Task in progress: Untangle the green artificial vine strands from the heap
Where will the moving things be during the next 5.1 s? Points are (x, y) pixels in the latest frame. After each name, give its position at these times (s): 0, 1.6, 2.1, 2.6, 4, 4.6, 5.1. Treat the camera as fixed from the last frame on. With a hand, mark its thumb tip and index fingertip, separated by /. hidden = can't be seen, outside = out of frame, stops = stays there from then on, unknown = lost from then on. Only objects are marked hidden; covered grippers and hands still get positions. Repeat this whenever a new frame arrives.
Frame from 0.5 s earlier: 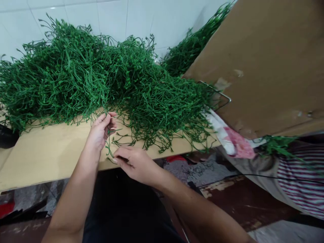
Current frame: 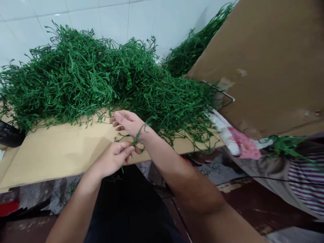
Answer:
small tangle of green vine strands: hidden hidden (96, 118) (118, 116) (118, 123) stops
right hand: (112, 113)/(112, 116) (119, 132)/(120, 133) (95, 110)/(99, 109) (121, 111)/(125, 112) (124, 132)/(131, 140) (121, 139)/(125, 146) (126, 133)/(125, 142)

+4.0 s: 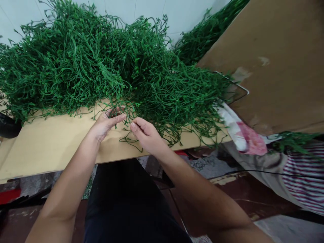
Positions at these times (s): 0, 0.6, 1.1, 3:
left hand: (125, 114)/(122, 109) (124, 107)/(125, 110) (123, 107)/(124, 108) (123, 108)/(128, 114)
right hand: (129, 124)/(135, 133) (125, 132)/(129, 139) (132, 125)/(129, 134) (168, 102)/(183, 83)

